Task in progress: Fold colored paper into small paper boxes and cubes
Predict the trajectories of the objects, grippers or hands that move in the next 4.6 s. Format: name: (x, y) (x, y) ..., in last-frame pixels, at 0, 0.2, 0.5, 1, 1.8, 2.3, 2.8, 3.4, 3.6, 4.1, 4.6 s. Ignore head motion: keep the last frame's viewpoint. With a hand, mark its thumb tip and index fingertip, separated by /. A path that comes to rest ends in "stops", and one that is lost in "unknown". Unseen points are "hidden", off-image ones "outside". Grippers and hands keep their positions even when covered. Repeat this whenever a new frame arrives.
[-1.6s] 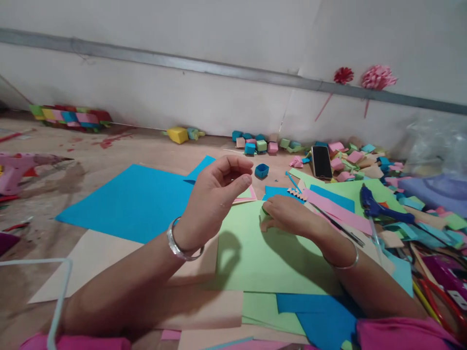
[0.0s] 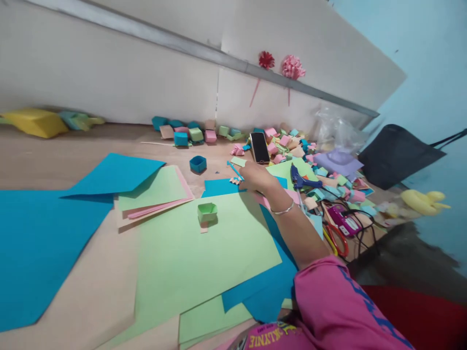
peach zigzag paper strip: (236, 181) (235, 180) (227, 171) (218, 206) (209, 213) (196, 212) (201, 214) (202, 222) stops
blue hot glue gun: (299, 180) (299, 180) (299, 180) (299, 180) (306, 172) (305, 195) (269, 213) (264, 214) (264, 215) (264, 218) (263, 222)
right hand: (242, 186)/(242, 176) (241, 183)/(238, 174) (235, 175)/(233, 176) (229, 187)/(220, 178) (305, 175)/(307, 171) (300, 202)/(287, 201) (265, 226)/(262, 231) (260, 228)/(261, 233) (260, 228)/(261, 233) (261, 232)/(259, 236) (261, 235)/(256, 233)

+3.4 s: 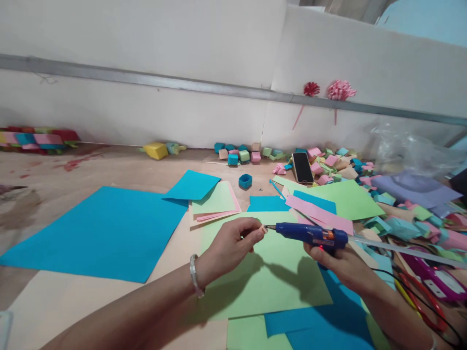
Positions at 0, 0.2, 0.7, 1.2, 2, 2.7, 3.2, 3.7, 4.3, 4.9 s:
peach zigzag paper strip: (263, 229) (261, 228) (262, 231) (261, 230) (258, 228) (262, 234) (263, 230) (262, 226) (258, 226) (265, 219)
blue hot glue gun: (312, 235) (312, 236) (313, 240) (311, 243) (324, 241) (314, 245) (375, 205) (362, 205) (356, 210) (356, 210)
left hand: (266, 230)/(263, 243) (266, 230)/(262, 244) (265, 232)/(262, 245) (263, 229)/(257, 245) (260, 225)/(255, 242) (264, 233)/(257, 248) (271, 229)/(258, 242) (268, 226)/(255, 234) (267, 228)/(255, 233) (245, 205)/(235, 227)
right hand: (309, 248)/(307, 255) (308, 249)/(308, 256) (309, 253)/(305, 258) (309, 257)/(302, 254) (317, 256)/(311, 257) (309, 259)/(310, 262) (368, 213)/(368, 212) (370, 202)/(369, 199) (264, 224)/(264, 227) (269, 221)/(268, 225)

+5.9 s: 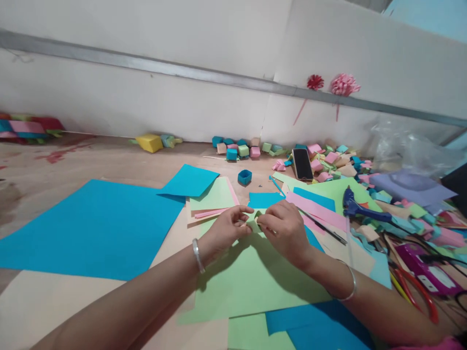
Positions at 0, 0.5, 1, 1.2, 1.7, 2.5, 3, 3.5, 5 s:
left hand: (253, 231)/(255, 214) (258, 228)/(256, 214) (257, 230)/(256, 219) (259, 228)/(257, 221) (260, 229)/(256, 216) (259, 233)/(257, 216) (259, 234)/(256, 218) (255, 238)/(258, 218) (270, 235)/(281, 233)
right hand: (262, 216)/(261, 225) (263, 215)/(267, 227) (266, 216)/(268, 228) (266, 216)/(267, 228) (266, 218)/(268, 230) (267, 221)/(268, 233) (266, 221)/(267, 234) (262, 223)/(264, 235) (383, 210)/(370, 201)

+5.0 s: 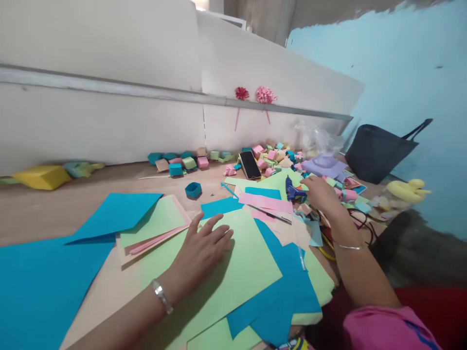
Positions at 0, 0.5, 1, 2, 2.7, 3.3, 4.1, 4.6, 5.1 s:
peach zigzag paper strip: hidden (219, 235) (206, 228) (209, 229) (209, 230) (208, 232) (208, 227) (206, 224) (206, 223)
blue hot glue gun: (293, 192) (287, 199) (279, 211) (250, 226) (251, 228) (252, 227) (300, 172) (296, 190) (296, 190)
left hand: (224, 245)/(234, 239) (216, 235)/(222, 227) (206, 231)/(210, 228) (213, 231)/(212, 230) (214, 230)/(212, 230) (214, 232)/(213, 231) (212, 229)/(209, 227) (208, 230)/(199, 215) (200, 206)/(189, 190)

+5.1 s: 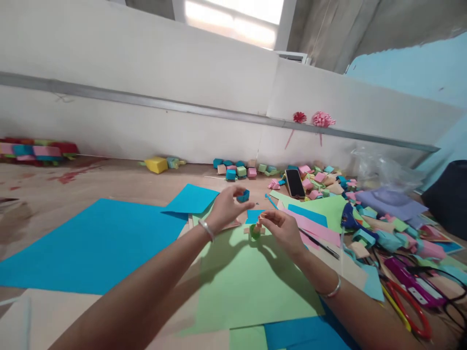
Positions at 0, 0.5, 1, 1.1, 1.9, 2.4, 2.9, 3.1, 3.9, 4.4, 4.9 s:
small green paper box: (255, 232) (257, 230) (263, 235) (261, 232) (273, 237) (272, 238) (272, 233) (271, 232) (272, 243) stops
small blue paper box: (243, 195) (242, 195) (255, 209) (256, 211) (265, 214) (264, 213) (265, 211) (265, 211) (268, 216) stops
left hand: (253, 206)/(246, 191) (244, 190)/(242, 186) (252, 216)/(257, 206) (255, 219)/(260, 207) (270, 222)/(266, 208) (272, 217)/(264, 207) (269, 215)/(265, 207) (268, 214)/(265, 207) (271, 219)/(267, 212) stops
right hand: (261, 219)/(261, 218) (262, 227)/(264, 202) (267, 219)/(270, 197) (266, 219)/(270, 197) (272, 217)/(270, 196) (269, 216)/(265, 207) (270, 216)/(268, 217) (268, 217)/(266, 220) (270, 216)/(270, 223) stops

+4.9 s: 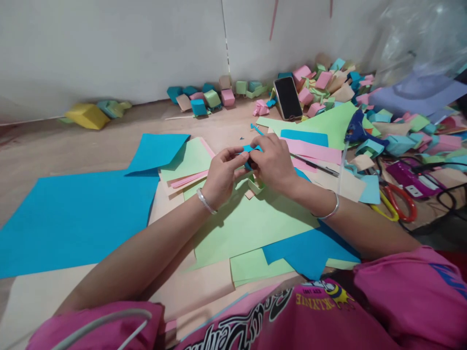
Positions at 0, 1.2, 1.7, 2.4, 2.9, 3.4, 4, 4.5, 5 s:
left hand: (252, 154)/(247, 149) (235, 148)/(234, 149) (239, 151)/(241, 148) (236, 154)/(236, 152) (235, 154)/(236, 152) (235, 154)/(236, 154) (235, 154)/(235, 154) (236, 155)/(233, 147) (239, 157)/(237, 139)
right hand: (251, 155)/(252, 160) (251, 168)/(250, 168) (251, 168)/(248, 163) (252, 169)/(251, 168) (254, 169)/(252, 168) (254, 169)/(251, 168) (255, 170)/(250, 167) (253, 168)/(246, 165) (256, 174)/(247, 167)

